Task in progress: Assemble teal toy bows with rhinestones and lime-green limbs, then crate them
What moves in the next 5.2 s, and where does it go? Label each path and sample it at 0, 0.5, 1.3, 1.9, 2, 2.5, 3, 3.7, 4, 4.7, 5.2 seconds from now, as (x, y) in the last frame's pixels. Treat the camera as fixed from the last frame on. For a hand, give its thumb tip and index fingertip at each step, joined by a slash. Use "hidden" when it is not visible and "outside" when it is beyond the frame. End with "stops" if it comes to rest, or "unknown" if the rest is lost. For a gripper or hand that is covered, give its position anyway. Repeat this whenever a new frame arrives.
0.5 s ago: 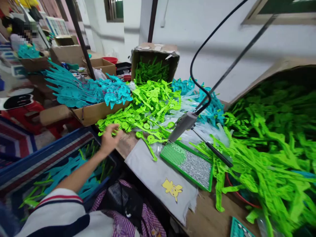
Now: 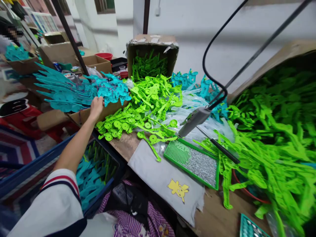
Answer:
teal toy bow body: hidden (105, 63) (165, 138) (166, 141) (165, 141) (173, 139) (171, 140) (169, 138) (170, 140) stops

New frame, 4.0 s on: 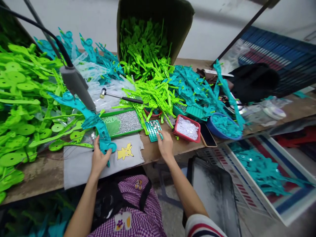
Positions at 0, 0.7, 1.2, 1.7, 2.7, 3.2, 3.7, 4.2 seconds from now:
right hand: (156, 132)/(155, 129) (156, 127)/(155, 128) (106, 133)/(104, 135) (108, 130)/(109, 131) (135, 130)/(132, 127) (151, 124)/(151, 125) (119, 132)/(119, 132) (106, 135)/(105, 135)

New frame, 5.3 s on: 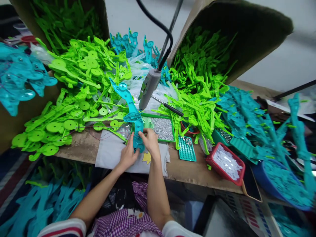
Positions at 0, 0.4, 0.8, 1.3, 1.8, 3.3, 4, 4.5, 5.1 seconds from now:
teal toy bow body: (133, 117) (133, 118) (131, 141) (128, 145) (128, 145) (128, 148) (136, 154) stops
thin red wire: hidden hidden (103, 154) (109, 155) (107, 156) (110, 154) (114, 163) (128, 158) (147, 161)
left hand: (138, 148)/(133, 132) (139, 156)/(124, 136) (120, 154)/(126, 154) (130, 158)/(132, 154) (126, 155)/(127, 154) (82, 145)/(91, 143) (101, 156)/(103, 152) (116, 161)/(119, 153) (81, 144)/(82, 143)
right hand: (139, 131)/(141, 132) (141, 135)/(142, 134) (146, 154)/(144, 150) (130, 158)/(128, 155) (129, 154)/(127, 152) (134, 151)/(133, 143) (138, 165)/(135, 151) (147, 137)/(141, 138) (206, 165)/(203, 172)

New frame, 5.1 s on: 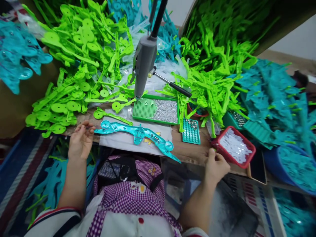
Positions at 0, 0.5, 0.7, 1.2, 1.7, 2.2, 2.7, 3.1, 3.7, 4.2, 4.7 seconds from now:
thin red wire: (148, 141) (147, 156) (138, 149) (135, 147) (137, 151) (135, 134) (142, 137) (140, 139) (139, 140) (136, 137) (135, 134)
left hand: (84, 123)/(85, 123) (122, 120)/(121, 126) (141, 138)/(139, 146) (138, 151)/(136, 160) (134, 153)/(138, 150) (127, 139)/(126, 133) (133, 133)/(130, 133) (134, 133)/(129, 136) (134, 135)/(128, 139) (131, 137)/(129, 139) (129, 133)/(128, 133)
right hand: (212, 147)/(207, 153) (218, 155)/(214, 161) (154, 143)/(151, 138) (140, 151)/(136, 145) (138, 155)/(136, 147) (142, 135)/(141, 136) (150, 139)/(148, 140) (149, 142)/(146, 143) (144, 141)/(142, 144) (140, 137)/(139, 140) (143, 136)/(139, 135)

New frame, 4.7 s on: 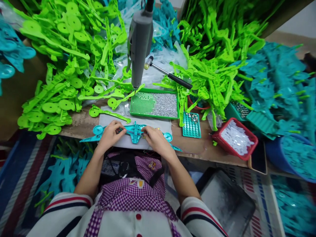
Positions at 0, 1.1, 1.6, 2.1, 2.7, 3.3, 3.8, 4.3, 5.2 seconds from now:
lime-green bow limb: (109, 114) (109, 114) (109, 114) (109, 114) (109, 114) (109, 114) (109, 114) (109, 114) (92, 127)
thin red wire: (133, 131) (130, 131) (129, 131) (114, 125) (127, 124) (129, 128) (127, 130) (110, 136) (116, 149)
left hand: (126, 130)/(126, 131) (120, 128)/(120, 128) (121, 129)/(120, 129) (94, 118)/(92, 119) (89, 122)/(89, 119) (81, 124)/(83, 122) (82, 137)/(83, 138) (85, 150)/(87, 150) (99, 157)/(101, 156)
right hand: (141, 133)/(137, 131) (140, 133)/(138, 134) (139, 132)/(137, 131) (152, 154)/(152, 148) (158, 126)/(158, 124) (168, 128)/(169, 132) (170, 126)/(172, 129) (114, 124)/(114, 125) (98, 132)/(94, 133)

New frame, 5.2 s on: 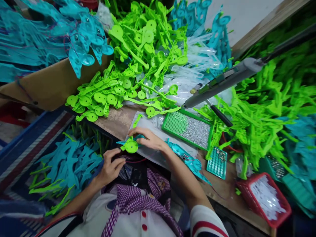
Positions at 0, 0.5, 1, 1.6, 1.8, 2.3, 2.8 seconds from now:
lime-green bow limb: (134, 132) (130, 122) (131, 120) (131, 120) (131, 120) (130, 127) (130, 129)
thin red wire: (141, 158) (143, 152) (145, 145) (154, 131) stops
left hand: (122, 160)/(125, 159) (124, 151)/(124, 151) (123, 149)/(125, 144) (135, 141)/(136, 145) (131, 138)/(134, 139) (126, 135)/(129, 132) (131, 136)/(134, 132)
right hand: (134, 137)/(129, 136) (131, 129)/(129, 124) (131, 149)/(129, 144) (130, 147)/(126, 134) (137, 144)/(135, 143) (130, 137)/(127, 137) (129, 117)/(130, 119)

